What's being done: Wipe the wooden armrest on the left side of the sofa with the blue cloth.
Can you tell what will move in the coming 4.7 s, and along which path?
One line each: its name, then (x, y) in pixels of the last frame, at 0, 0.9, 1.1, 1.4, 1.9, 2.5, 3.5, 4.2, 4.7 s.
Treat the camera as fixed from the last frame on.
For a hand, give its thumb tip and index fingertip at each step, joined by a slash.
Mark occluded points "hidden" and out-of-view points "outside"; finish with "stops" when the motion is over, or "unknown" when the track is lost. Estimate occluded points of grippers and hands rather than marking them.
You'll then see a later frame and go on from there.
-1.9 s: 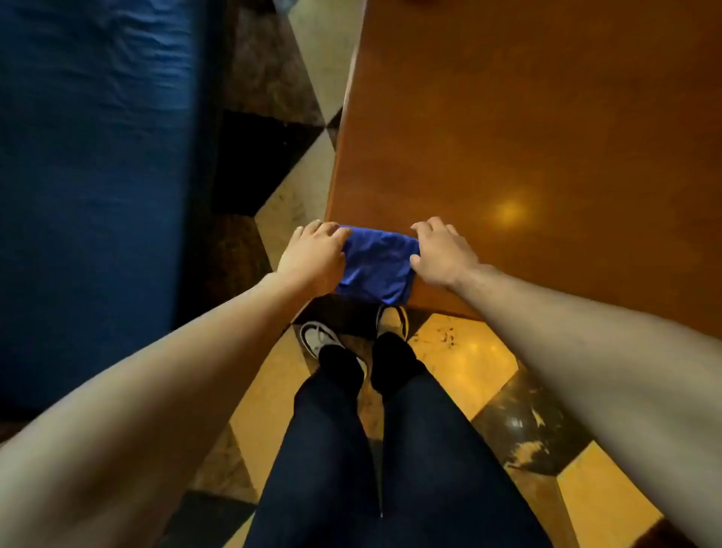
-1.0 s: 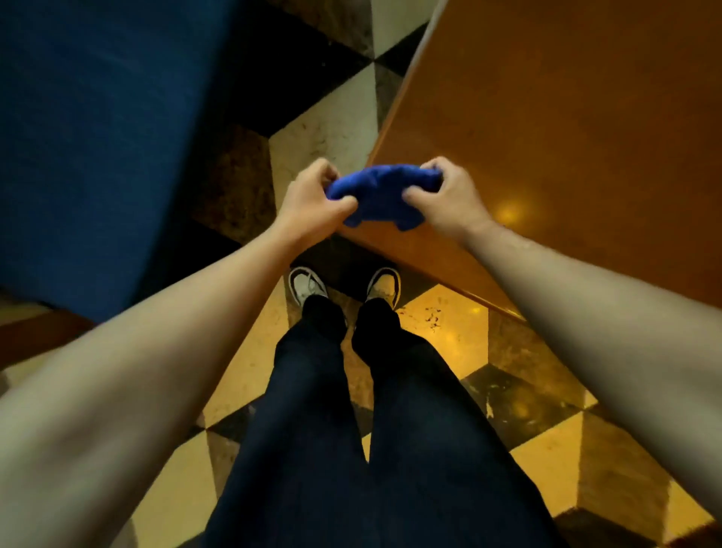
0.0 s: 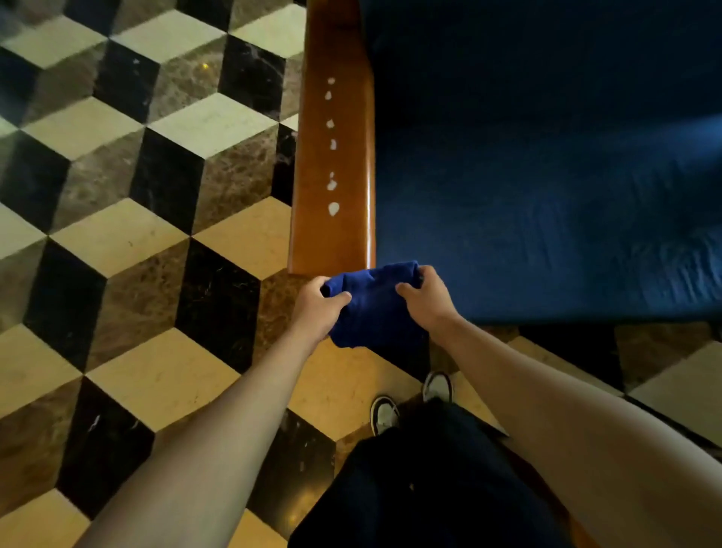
blue cloth: (375, 304) (347, 240) (355, 211) (360, 221) (306, 191) (331, 214) (370, 112) (329, 75) (320, 192)
left hand: (346, 290)/(341, 283) (281, 213)/(285, 230) (286, 206)/(292, 222) (283, 196)/(293, 220) (278, 170)/(293, 189) (289, 171)/(297, 193) (300, 96)/(314, 112) (306, 68)/(315, 80) (305, 156)/(313, 177)
right hand: (399, 280)/(406, 270) (332, 226)/(377, 221) (349, 190)/(372, 204) (353, 216)/(375, 203) (285, 204)/(308, 167) (305, 210)/(369, 194) (364, 91)/(381, 123) (310, 85)/(343, 68) (309, 200)/(334, 172)

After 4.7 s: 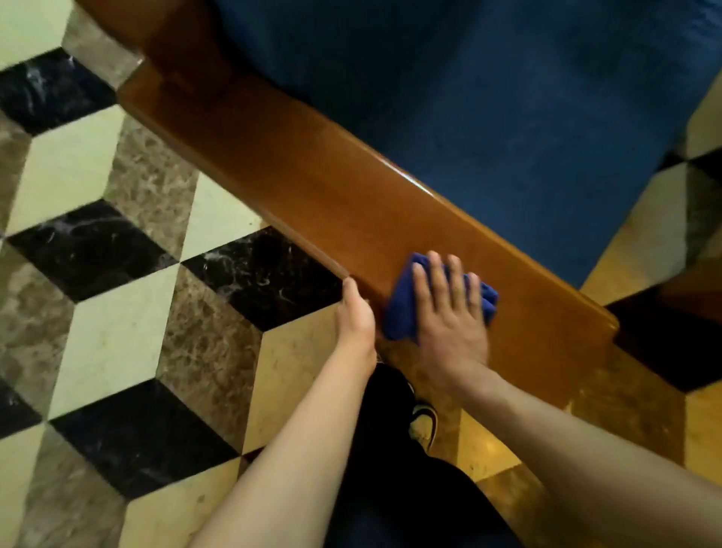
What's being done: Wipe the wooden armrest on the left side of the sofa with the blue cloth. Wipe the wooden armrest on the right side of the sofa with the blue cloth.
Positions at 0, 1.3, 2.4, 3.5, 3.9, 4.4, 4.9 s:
blue cloth: (429, 298) (322, 138) (158, 112) (538, 387) (425, 408) (6, 218) outside
left hand: (353, 279)/(375, 287) (183, 155)/(210, 164) (120, 131)/(166, 144) (495, 386)/(500, 401) (419, 368)/(419, 366) outside outside
right hand: (419, 317)/(423, 263) (298, 129)/(343, 128) (149, 133)/(153, 88) (497, 422)/(527, 373) (424, 373)/(422, 341) (12, 176)/(31, 170) outside

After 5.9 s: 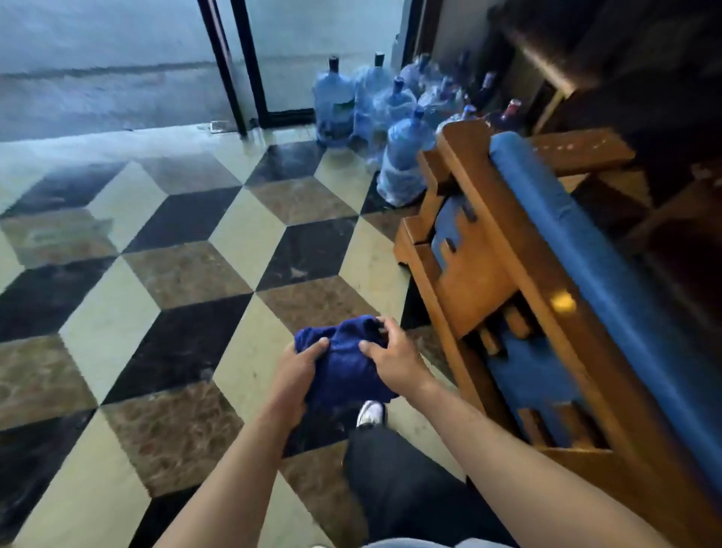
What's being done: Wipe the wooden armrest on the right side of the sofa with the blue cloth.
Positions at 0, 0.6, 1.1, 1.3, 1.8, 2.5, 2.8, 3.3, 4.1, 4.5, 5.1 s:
blue cloth: (345, 362) (369, 167) (411, 116) (434, 115) (469, 150) (510, 156) (536, 157) (544, 168) (514, 160) (576, 149) (616, 170)
left hand: (327, 332)/(330, 332) (362, 151)/(363, 151) (408, 114)/(409, 112) (434, 114)/(433, 110) (466, 151)/(467, 154) (526, 148)/(518, 162) (538, 146)/(529, 161) (541, 149)/(529, 163) (541, 144)/(535, 154) (564, 135)/(558, 150) (584, 140)/(577, 153)
right hand: (360, 333)/(365, 320) (387, 158)/(401, 150) (429, 114)/(431, 110) (445, 114)/(454, 116) (464, 146)/(483, 150) (510, 145)/(533, 170) (533, 147)/(560, 169) (548, 157)/(565, 182) (498, 155)/(527, 159) (564, 143)/(584, 144) (623, 153)/(623, 187)

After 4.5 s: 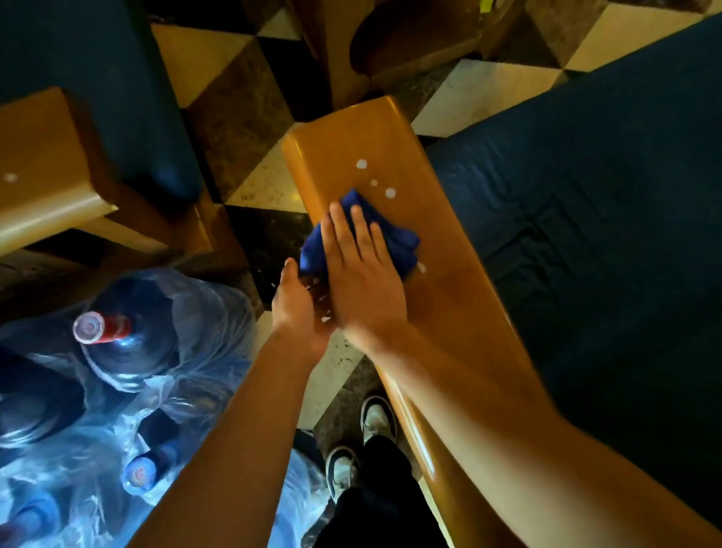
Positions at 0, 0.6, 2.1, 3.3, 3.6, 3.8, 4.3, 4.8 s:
blue cloth: (361, 243) (386, 145) (396, 273) (459, 382) (400, 211) (389, 150) (202, 141) (49, 135)
left hand: (294, 260)/(327, 269) (295, 203)/(320, 219) (317, 262)/(336, 281) (377, 340)/(378, 346) (316, 231)/(322, 235) (266, 192)/(281, 200) (146, 179)/(167, 182) outside/(9, 233)
right hand: (336, 267)/(340, 219) (363, 126)/(417, 137) (355, 335)/(395, 262) (386, 399)/(432, 330) (326, 228)/(392, 174) (339, 136)/(395, 121) (177, 114)/(191, 115) (14, 171)/outside

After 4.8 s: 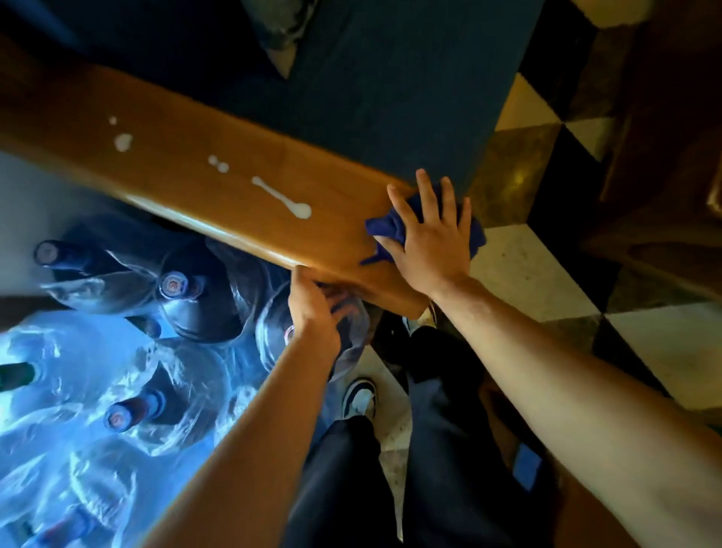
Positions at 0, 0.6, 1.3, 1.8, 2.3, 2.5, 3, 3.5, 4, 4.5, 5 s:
blue cloth: (423, 228) (374, 168) (353, 245) (322, 239) (275, 225) (330, 220) (179, 149) (126, 94) (120, 132) (96, 151) outside
left hand: (316, 266)/(335, 269) (276, 270)/(321, 263) (261, 282)/(305, 273) (250, 284)/(295, 275) (201, 259)/(237, 254) (219, 264)/(260, 258) (160, 240)/(201, 228) (116, 214)/(161, 212) (103, 221)/(143, 193) (68, 224)/(114, 200) (111, 240)/(150, 211)
right hand: (380, 236)/(396, 187) (357, 167)/(369, 193) (342, 307)/(305, 271) (324, 302)/(275, 278) (302, 281)/(251, 249) (319, 278)/(283, 221) (180, 204)/(142, 176) (95, 91)/(159, 106) (136, 184)/(92, 145) (117, 196)/(52, 176) (4, 168)/outside

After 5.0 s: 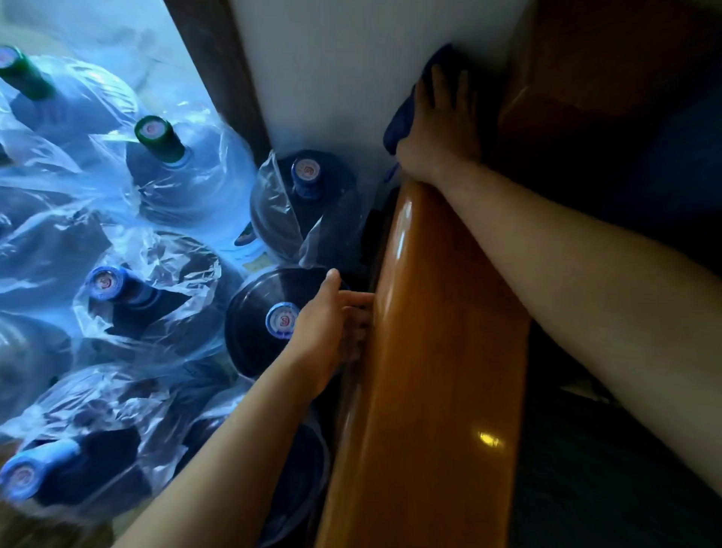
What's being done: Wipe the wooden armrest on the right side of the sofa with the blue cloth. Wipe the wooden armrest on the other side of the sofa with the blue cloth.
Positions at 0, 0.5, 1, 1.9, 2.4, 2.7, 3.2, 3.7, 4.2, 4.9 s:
blue cloth: (429, 107) (458, 307) outside outside outside outside outside hidden hidden outside
left hand: (332, 273)/(376, 306) (305, 427)/(347, 457) (307, 537)/outside outside outside outside outside outside outside outside
right hand: (400, 142)/(423, 83) (409, 343)/(419, 269) outside outside outside outside unknown

